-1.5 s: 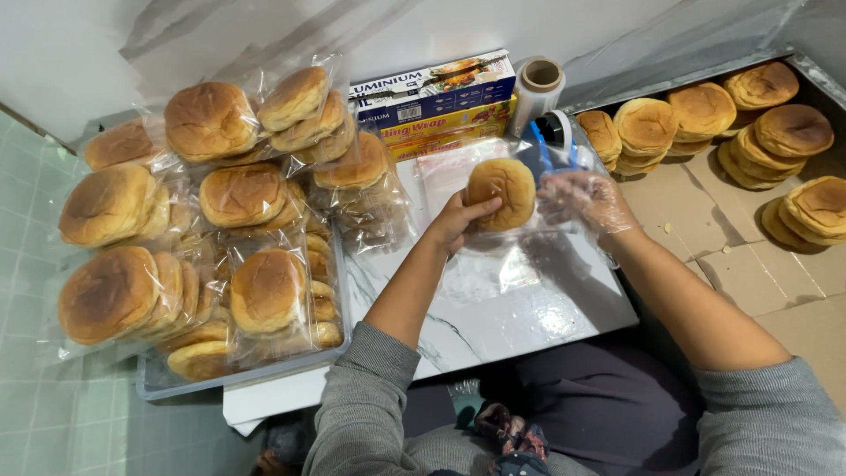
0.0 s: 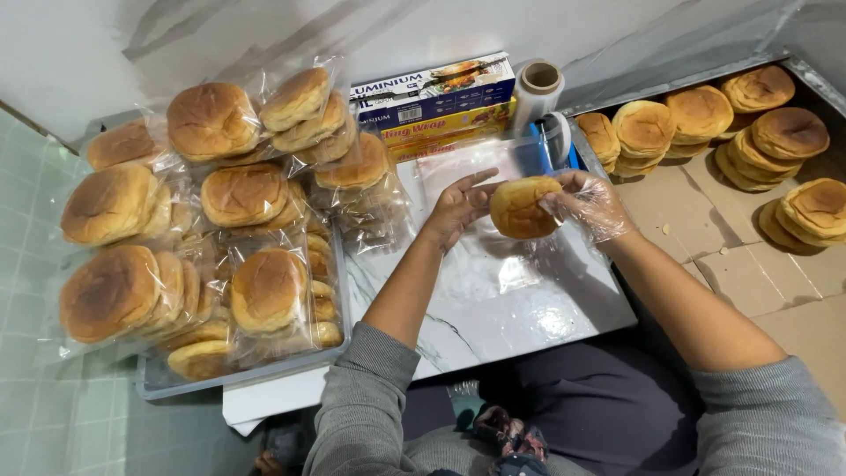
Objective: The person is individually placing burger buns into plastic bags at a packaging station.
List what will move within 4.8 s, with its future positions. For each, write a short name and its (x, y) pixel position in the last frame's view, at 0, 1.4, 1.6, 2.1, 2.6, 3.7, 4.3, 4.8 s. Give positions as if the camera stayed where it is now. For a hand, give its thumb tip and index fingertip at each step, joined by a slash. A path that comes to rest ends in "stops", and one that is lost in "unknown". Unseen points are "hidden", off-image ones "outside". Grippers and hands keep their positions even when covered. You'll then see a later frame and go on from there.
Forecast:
burger bun in clear plastic bag: (526, 208) (502, 195) (500, 201) (501, 210) (498, 206) (503, 215) (510, 240) (413, 241)
left hand: (488, 197)/(494, 171) (462, 169)/(471, 178) (451, 168)/(469, 182) (461, 199)/(470, 210) (460, 200)/(469, 212) (510, 229)/(506, 199) (512, 258)/(516, 219) (403, 242)/(384, 184)
right hand: (543, 195)/(547, 182) (536, 193)/(541, 189) (542, 193)/(545, 203) (538, 230)/(563, 235) (499, 234)/(486, 203) (532, 192)/(550, 164) (537, 195)/(544, 191) (563, 166)/(563, 174)

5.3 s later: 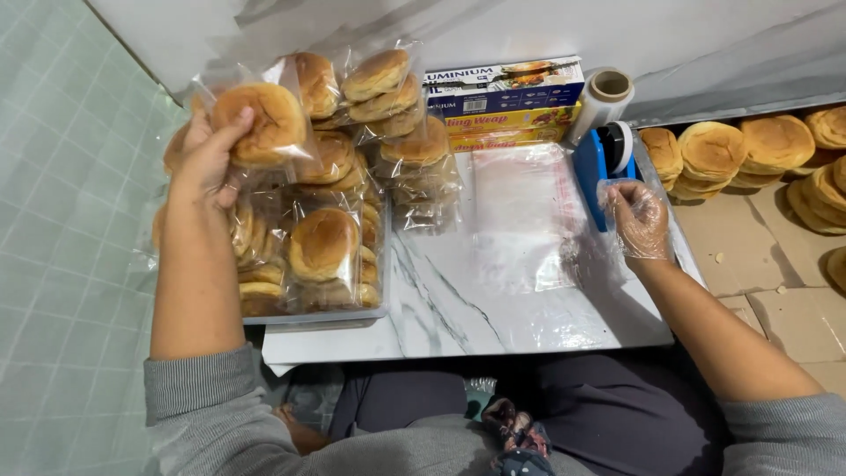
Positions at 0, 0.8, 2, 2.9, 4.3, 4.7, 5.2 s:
burger bun in clear plastic bag: (260, 124) (292, 150) (308, 149) stops
left hand: (256, 119)/(224, 95) (278, 165)/(242, 193) (345, 181)/(285, 142) (542, 259)/(540, 252) (477, 243)/(475, 248) (467, 231)/(471, 229) (479, 227)/(473, 227)
right hand: (613, 189)/(611, 197) (598, 192)/(599, 195) (573, 209)/(566, 209) (512, 241)/(518, 249) (608, 215)/(606, 210) (608, 210)/(630, 230) (619, 402)/(613, 381)

